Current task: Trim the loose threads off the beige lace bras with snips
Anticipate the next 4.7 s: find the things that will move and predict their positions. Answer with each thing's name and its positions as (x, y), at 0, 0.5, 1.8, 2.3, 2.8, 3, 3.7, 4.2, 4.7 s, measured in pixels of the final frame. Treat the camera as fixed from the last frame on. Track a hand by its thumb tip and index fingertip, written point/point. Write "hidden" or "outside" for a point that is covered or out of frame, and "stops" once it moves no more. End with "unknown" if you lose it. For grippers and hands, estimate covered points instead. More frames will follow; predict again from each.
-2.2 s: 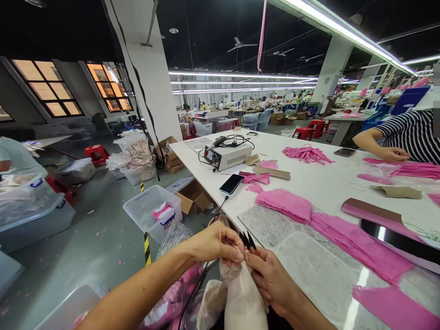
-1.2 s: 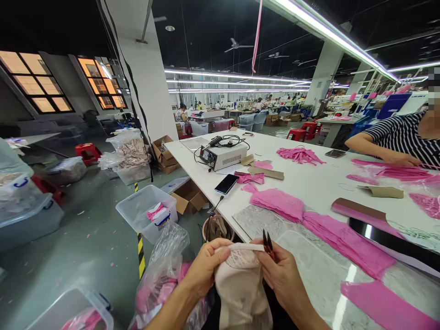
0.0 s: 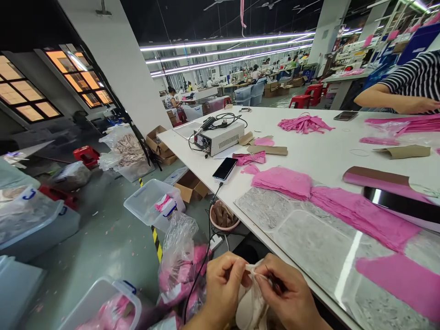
beige lace bra: (252, 301) (260, 292) (273, 289) (272, 291) (272, 290) (271, 289) (267, 287) (262, 281) (269, 301)
red-handled thread snips: (274, 283) (273, 267) (278, 297) (277, 301) (274, 296) (274, 294) (284, 293) (275, 267) (276, 265)
left hand: (243, 259)/(249, 279) (256, 286)/(258, 276) (252, 287)/(266, 293) (253, 294)/(266, 297) (254, 291)/(266, 295) (256, 286)/(263, 287) (262, 287)/(267, 293) (257, 273)/(260, 265) (248, 265)/(256, 281)
right hand: (256, 274)/(258, 288) (260, 270)/(264, 284) (279, 284)/(280, 328) (280, 285)/(279, 328) (276, 281)/(275, 326) (275, 276)/(276, 322) (269, 290)/(274, 302) (257, 265)/(263, 277) (259, 267)/(266, 279)

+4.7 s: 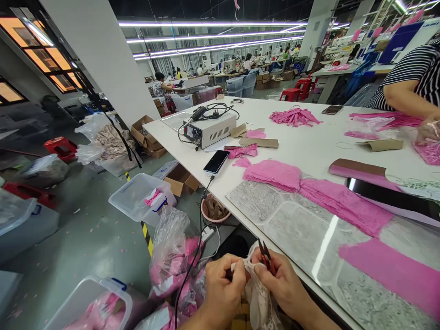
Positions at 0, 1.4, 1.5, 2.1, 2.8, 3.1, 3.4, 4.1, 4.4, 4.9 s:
beige lace bra: (260, 295) (267, 281) (271, 294) (273, 302) (272, 301) (274, 303) (272, 299) (253, 285) stops
red-handled thread snips: (267, 259) (299, 265) (302, 258) (293, 264) (295, 261) (291, 271) (291, 279) (280, 286) (281, 284) (280, 282)
left hand: (240, 261)/(247, 276) (261, 261)/(266, 256) (264, 264)/(267, 260) (264, 268)/(266, 274) (259, 271)/(262, 274) (267, 274)/(270, 279) (262, 270)/(264, 281) (260, 258)/(260, 264) stops
right hand: (251, 263)/(258, 273) (278, 262)/(275, 264) (278, 260)/(275, 264) (271, 268)/(272, 278) (273, 262)/(275, 272) (268, 267)/(277, 283) (272, 270)/(277, 283) (274, 265)/(268, 289) (274, 263)/(269, 287) (279, 264)/(272, 289)

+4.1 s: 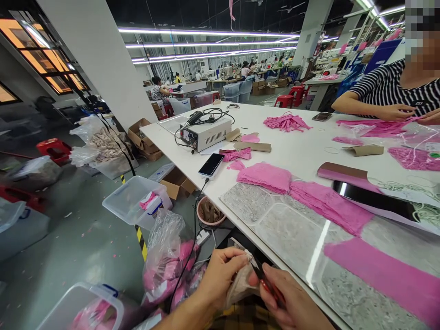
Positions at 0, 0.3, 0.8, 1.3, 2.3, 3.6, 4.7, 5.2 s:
beige lace bra: (242, 282) (243, 282) (242, 280) (243, 281) (254, 279) (257, 278) (259, 290) (260, 301)
red-handled thread snips: (267, 282) (268, 280) (267, 278) (266, 278) (279, 269) (288, 255) (282, 277) (280, 288)
left hand: (250, 256)/(250, 263) (252, 256)/(250, 263) (250, 255)/(250, 262) (253, 256)/(253, 264) (258, 264)/(256, 267) (255, 260)/(249, 267) (244, 273)/(248, 280) (251, 287)/(253, 297)
right hand: (261, 262)/(257, 285) (262, 261)/(257, 283) (266, 261)/(260, 285) (263, 258)/(260, 282) (276, 255)/(265, 269) (267, 250)/(264, 259) (262, 274)/(267, 291) (264, 281)/(279, 306)

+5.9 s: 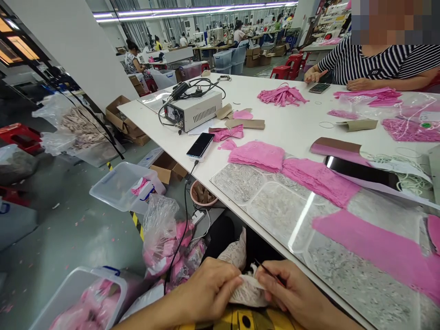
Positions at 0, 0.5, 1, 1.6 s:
red-handled thread snips: (270, 274) (267, 292) (278, 289) (273, 265)
left hand: (239, 280)/(235, 297) (242, 287)/(235, 306) (246, 290)/(236, 310) (254, 277)/(243, 298)
right hand: (253, 274)/(270, 302) (251, 290)/(275, 313) (260, 290)/(270, 315) (261, 269)/(274, 304)

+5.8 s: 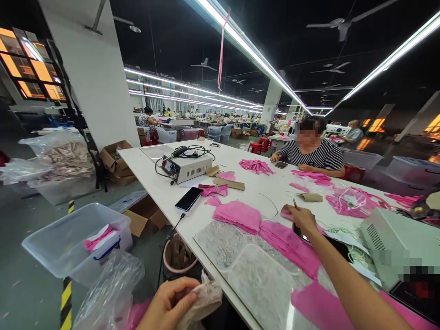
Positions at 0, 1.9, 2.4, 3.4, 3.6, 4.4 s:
beige lace bra: (203, 300) (230, 321) outside outside outside outside
red-handled thread snips: (296, 207) (264, 306) (249, 326) outside outside (208, 318)
left hand: (200, 291)/(205, 293) (219, 314)/(219, 320) outside (228, 321)/outside (212, 316)/(210, 327) outside
right hand: (281, 206)/(282, 203) (245, 308)/(242, 310) (230, 328)/outside outside (240, 327)/outside (196, 325)/outside

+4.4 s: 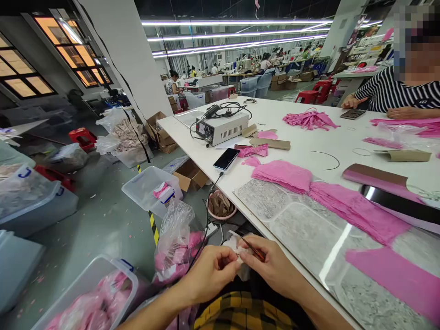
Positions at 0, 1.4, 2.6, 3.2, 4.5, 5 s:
beige lace bra: (239, 255) (263, 256) (264, 259) (269, 269) (284, 255) (285, 256)
red-handled thread snips: (253, 249) (276, 275) (291, 264) (292, 257) (285, 269) (285, 270)
left hand: (241, 262)/(240, 275) (261, 260)/(254, 266) (268, 264)/(259, 272) (259, 258)/(252, 267) (277, 255)/(277, 267) (278, 259)/(278, 270)
right hand: (243, 251)/(241, 254) (281, 265)/(266, 293) (290, 257)/(277, 272) (277, 253)/(280, 270) (291, 270)/(281, 294) (288, 266)/(282, 291)

